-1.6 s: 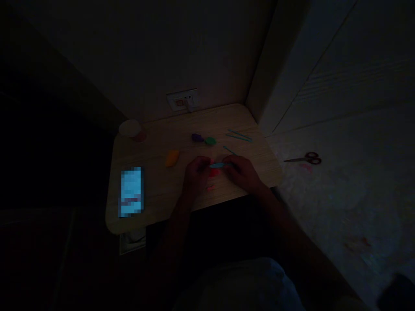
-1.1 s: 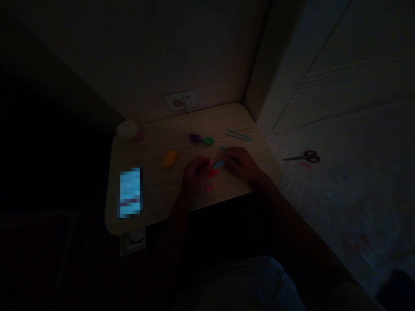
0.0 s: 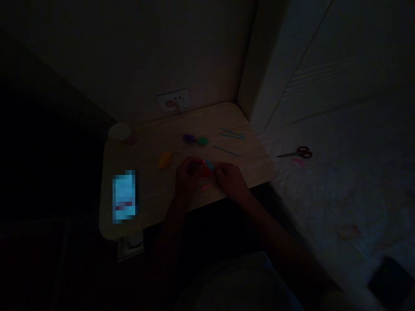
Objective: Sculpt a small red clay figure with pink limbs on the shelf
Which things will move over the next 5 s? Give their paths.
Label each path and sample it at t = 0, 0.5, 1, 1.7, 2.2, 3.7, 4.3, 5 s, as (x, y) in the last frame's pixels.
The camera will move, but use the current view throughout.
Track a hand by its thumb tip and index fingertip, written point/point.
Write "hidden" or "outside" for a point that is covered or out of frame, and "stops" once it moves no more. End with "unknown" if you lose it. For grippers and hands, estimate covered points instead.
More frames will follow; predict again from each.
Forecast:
light blue sculpting knife: (211, 166) (211, 167) (218, 158) (220, 162) (225, 161) (220, 168) stops
left hand: (205, 165)/(203, 164) (207, 166)/(204, 164) (206, 164)/(203, 163) (205, 164)/(208, 162) (213, 169)/(212, 169) stops
right hand: (215, 167)/(216, 179) (213, 169)/(215, 182) (224, 163)/(222, 171) (227, 165)/(225, 172) (232, 163)/(228, 166) (226, 168)/(224, 170) (225, 172)/(226, 174) (227, 171)/(227, 173)

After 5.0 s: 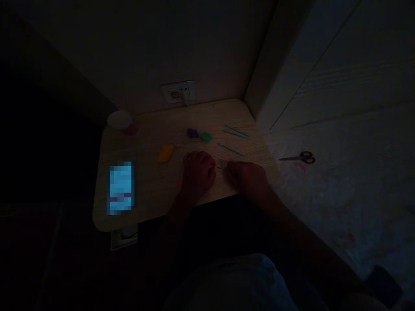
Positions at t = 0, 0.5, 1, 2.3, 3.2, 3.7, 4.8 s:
red clay figure with pink limbs: (214, 168) (214, 169) (213, 169) (203, 168) (201, 166) (205, 169) (206, 170)
light blue sculpting knife: (223, 168) (223, 168) (224, 167) (234, 161) (235, 156) (236, 152) (233, 156)
left hand: (213, 168)/(215, 168) (213, 168)/(215, 167) (213, 168)/(214, 167) (196, 169)/(202, 161) (200, 155)/(204, 159) (205, 163)/(206, 164) (205, 163)/(205, 163)
right hand: (229, 171)/(229, 172) (229, 169)/(227, 171) (229, 167)/(228, 169) (239, 163)/(237, 162) (241, 161)/(239, 161) (221, 162)/(221, 155) (212, 163)/(214, 163)

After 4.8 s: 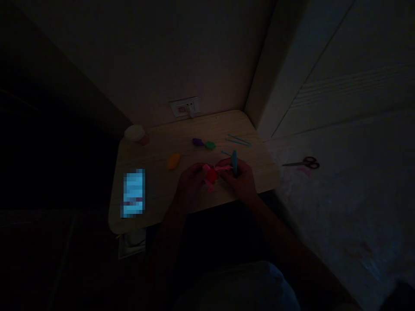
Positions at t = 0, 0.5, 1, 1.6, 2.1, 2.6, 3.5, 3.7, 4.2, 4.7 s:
light blue sculpting knife: (235, 162) (232, 162) (233, 164) (243, 158) (228, 166) (226, 166) (224, 167) (224, 168) (237, 163) (228, 168)
left hand: (210, 168)/(210, 168) (211, 169)/(211, 170) (210, 170)/(211, 170) (203, 164)/(202, 162) (208, 168)/(202, 169) (209, 169)/(200, 168) (209, 167)/(200, 168) (210, 168)/(199, 168) (207, 171)/(201, 173) (209, 184)/(210, 180)
right hand: (215, 169)/(218, 169) (216, 173)/(219, 169) (216, 173)/(219, 173) (232, 162)/(231, 164) (219, 175)/(220, 172) (214, 174)/(218, 175) (210, 175)/(216, 178) (212, 175)/(216, 177) (231, 167)/(232, 171) (230, 172)/(228, 174)

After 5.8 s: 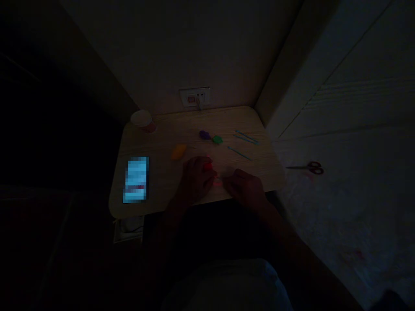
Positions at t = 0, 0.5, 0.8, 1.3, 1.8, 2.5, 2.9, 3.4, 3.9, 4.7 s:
light blue sculpting knife: (221, 179) (219, 181) (220, 178) (220, 178) (221, 177) (225, 171) (224, 176) (224, 177) (223, 177) (220, 176)
left hand: (214, 178)/(216, 176) (214, 177)/(216, 176) (214, 178)/(216, 176) (213, 178)/(216, 176) (213, 178)/(216, 176) (203, 173)/(206, 166) (215, 173)/(216, 171) (217, 174)/(218, 171) (217, 174)/(216, 174) (214, 174)/(214, 173)
right hand: (226, 182)/(223, 183) (223, 185)/(221, 187) (226, 182)/(224, 184) (227, 182)/(225, 184) (228, 181)/(226, 182) (232, 175)/(231, 175) (231, 181)/(231, 183) (231, 182)/(228, 185) (227, 183)/(225, 186) (221, 180)/(220, 184)

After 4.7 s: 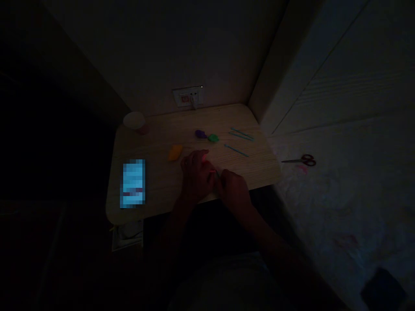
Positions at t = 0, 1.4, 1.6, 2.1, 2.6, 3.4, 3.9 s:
light blue sculpting knife: (218, 175) (221, 168) (221, 167) (221, 168) (240, 164) stops
left hand: (213, 173)/(213, 172) (213, 173)/(214, 169) (213, 173)/(213, 169) (212, 174)/(213, 166) (204, 168)/(208, 162) (200, 156)/(208, 151) (198, 179)/(204, 174)
right hand: (219, 178)/(219, 182) (217, 171)/(216, 166) (217, 172)/(216, 165) (216, 172)/(216, 167) (233, 163)/(230, 163) (232, 166)/(229, 167) (231, 167)/(231, 169)

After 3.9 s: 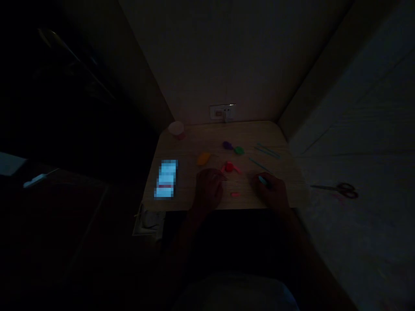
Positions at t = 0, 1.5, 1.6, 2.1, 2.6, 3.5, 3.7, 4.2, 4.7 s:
light blue sculpting knife: (263, 181) (255, 178) (249, 182) (239, 187) (238, 182) (239, 185) (240, 186) (245, 177) (236, 188)
small pink clay piece: hidden (211, 184) (213, 184) (217, 186) (223, 186) (226, 188) (227, 188) (225, 186) (229, 187)
small pink clay piece: (235, 194) (235, 194) (235, 194) (229, 188) stops
left hand: (221, 184)/(226, 181) (210, 186)/(213, 185) (212, 185)/(214, 186) (219, 189)/(221, 184) (228, 187)/(226, 186) (231, 192)/(228, 187) (229, 190)/(228, 188) (229, 187)/(226, 185) (228, 191)/(228, 189)
right hand: (254, 179)/(253, 181) (249, 180)/(247, 178) (242, 187)/(242, 182) (231, 188)/(231, 188) (231, 184)/(229, 186) (230, 187)/(231, 191) (231, 187)/(231, 191) (246, 180)/(245, 180) (245, 193)/(242, 194)

